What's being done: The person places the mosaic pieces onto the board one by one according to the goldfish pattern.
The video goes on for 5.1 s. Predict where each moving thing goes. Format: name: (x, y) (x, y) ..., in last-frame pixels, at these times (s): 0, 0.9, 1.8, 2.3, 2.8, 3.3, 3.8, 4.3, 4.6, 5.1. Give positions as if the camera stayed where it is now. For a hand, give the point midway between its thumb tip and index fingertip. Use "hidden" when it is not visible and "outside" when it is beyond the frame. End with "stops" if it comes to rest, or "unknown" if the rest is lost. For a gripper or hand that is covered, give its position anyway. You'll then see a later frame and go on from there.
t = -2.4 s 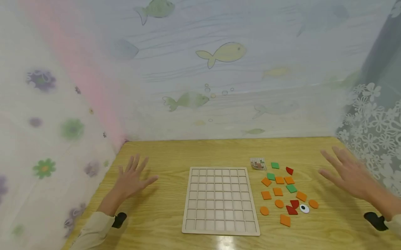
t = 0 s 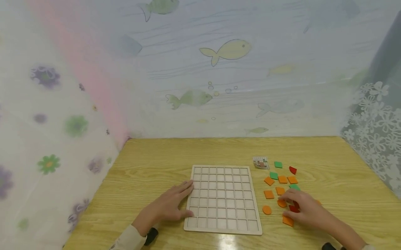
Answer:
orange round mosaic piece: (282, 203) (279, 202) (278, 200) (278, 199) (267, 192) (252, 186) (239, 184) (228, 183) (222, 183) (210, 183)
right hand: (276, 207) (274, 203) (275, 201) (274, 200) (263, 193) (248, 187) (236, 186) (225, 184) (219, 183) (206, 184)

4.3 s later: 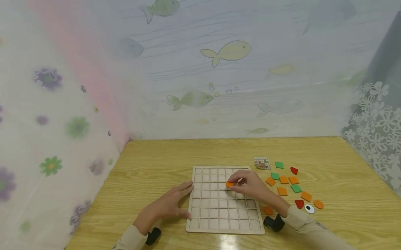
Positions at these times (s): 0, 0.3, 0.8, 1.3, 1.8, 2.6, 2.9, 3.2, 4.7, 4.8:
orange round mosaic piece: (230, 184) (223, 183) (211, 183) (197, 187) stops
right hand: (226, 185) (220, 184) (208, 184) (195, 187) (195, 186) (204, 183) (213, 181) (226, 180) (264, 211) (264, 211)

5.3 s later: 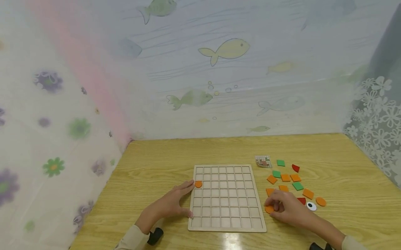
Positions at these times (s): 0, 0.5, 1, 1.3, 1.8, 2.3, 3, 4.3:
orange round mosaic piece: (269, 209) (269, 210) (269, 210) (269, 208) (267, 205) (260, 199) (236, 195) (202, 198)
right hand: (265, 210) (266, 211) (265, 212) (265, 211) (263, 207) (256, 200) (232, 196) (198, 200)

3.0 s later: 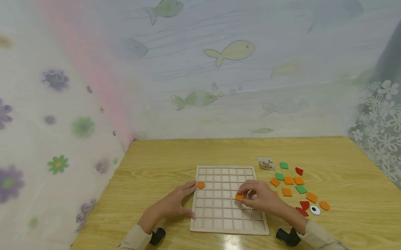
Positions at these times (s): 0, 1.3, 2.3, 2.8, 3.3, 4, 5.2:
orange round mosaic piece: (239, 197) (204, 199) (199, 203) stops
right hand: (235, 198) (201, 201) (196, 203) (201, 203) (218, 201) (258, 193) (318, 198)

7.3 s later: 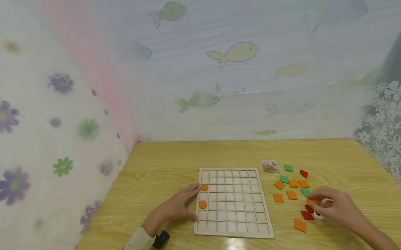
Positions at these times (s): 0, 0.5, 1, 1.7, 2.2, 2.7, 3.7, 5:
orange round mosaic piece: (312, 201) (287, 198) (263, 201) (243, 205) (230, 208) (217, 212) (211, 216) (212, 215)
right hand: (307, 201) (283, 199) (258, 202) (239, 206) (225, 211) (212, 214) (209, 217) (267, 202)

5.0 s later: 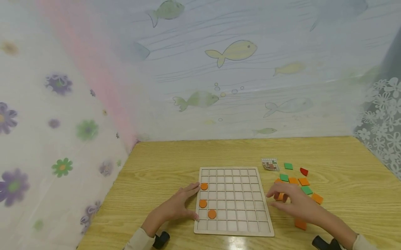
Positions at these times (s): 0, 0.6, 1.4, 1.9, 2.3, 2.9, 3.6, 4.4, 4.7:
white and black eye piece: hidden hidden (319, 212) (320, 212) (319, 212) (320, 214) (307, 208) (270, 202) (267, 201)
right hand: (267, 201) (292, 202) (311, 210) (312, 213) (313, 213) (313, 216) (302, 208) (266, 203) (263, 202)

